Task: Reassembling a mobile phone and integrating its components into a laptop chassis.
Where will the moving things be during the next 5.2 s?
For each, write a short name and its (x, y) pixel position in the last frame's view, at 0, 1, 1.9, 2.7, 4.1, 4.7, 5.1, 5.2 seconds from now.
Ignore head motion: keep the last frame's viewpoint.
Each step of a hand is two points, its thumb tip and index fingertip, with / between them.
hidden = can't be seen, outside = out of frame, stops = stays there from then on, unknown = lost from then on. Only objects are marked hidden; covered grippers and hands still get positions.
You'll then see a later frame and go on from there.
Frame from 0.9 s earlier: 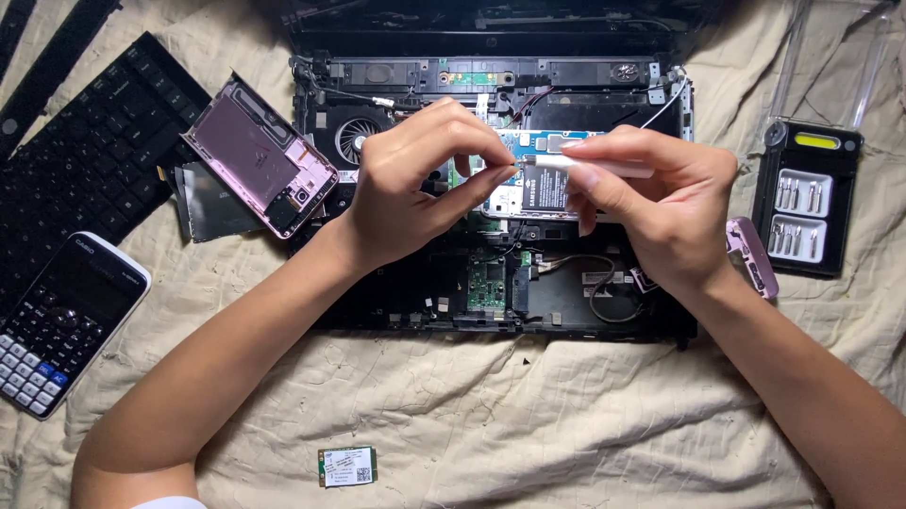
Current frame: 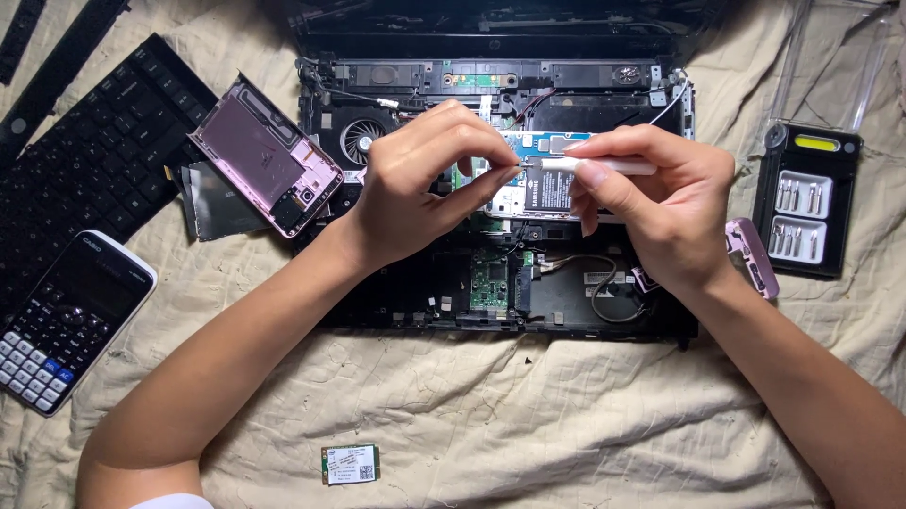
white precision screwdriver: (595, 165) (598, 168) (740, 88) (761, 136) (700, 128) (703, 121) (690, 121) (694, 131)
tiny screw: (521, 164) (526, 169) (623, 83) hidden hidden hidden hidden hidden
left hand: (514, 170)/(510, 164) (522, 177)/(515, 171) (547, 219)/(533, 104) (542, 265)/(579, 213) (532, 245)/(576, 216) (529, 245)/(573, 214) stops
right hand: (584, 176)/(574, 154) (586, 174)/(577, 157) (711, 96)/(730, 73) (709, 139)/(732, 144) (663, 130)/(689, 117) (690, 131)/(689, 108) (681, 114)/(689, 100) (697, 127)/(689, 95)

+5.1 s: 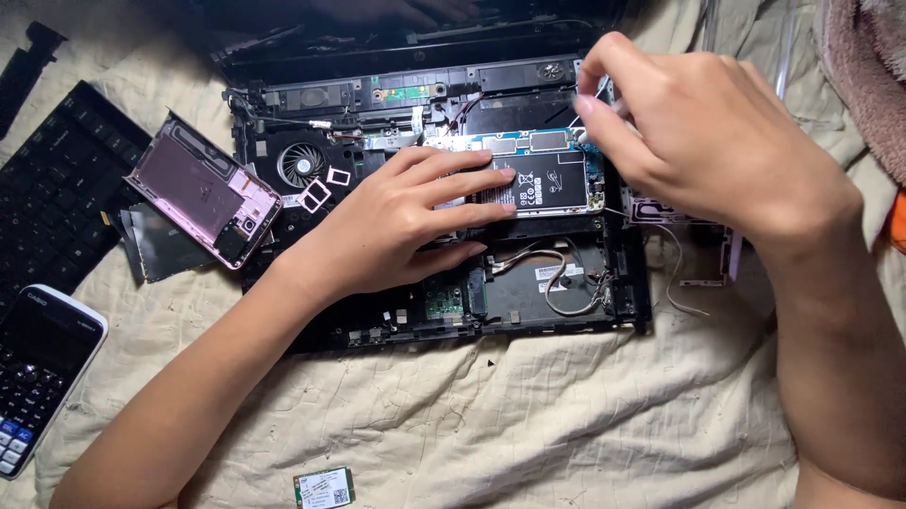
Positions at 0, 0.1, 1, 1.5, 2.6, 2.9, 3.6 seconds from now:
right hand: (599, 96)/(607, 81) (616, 107)/(606, 76) (604, 92)/(608, 78) (576, 84)/(602, 64) (622, 108)/(610, 85) (600, 88)/(613, 78) (595, 90)/(618, 95)

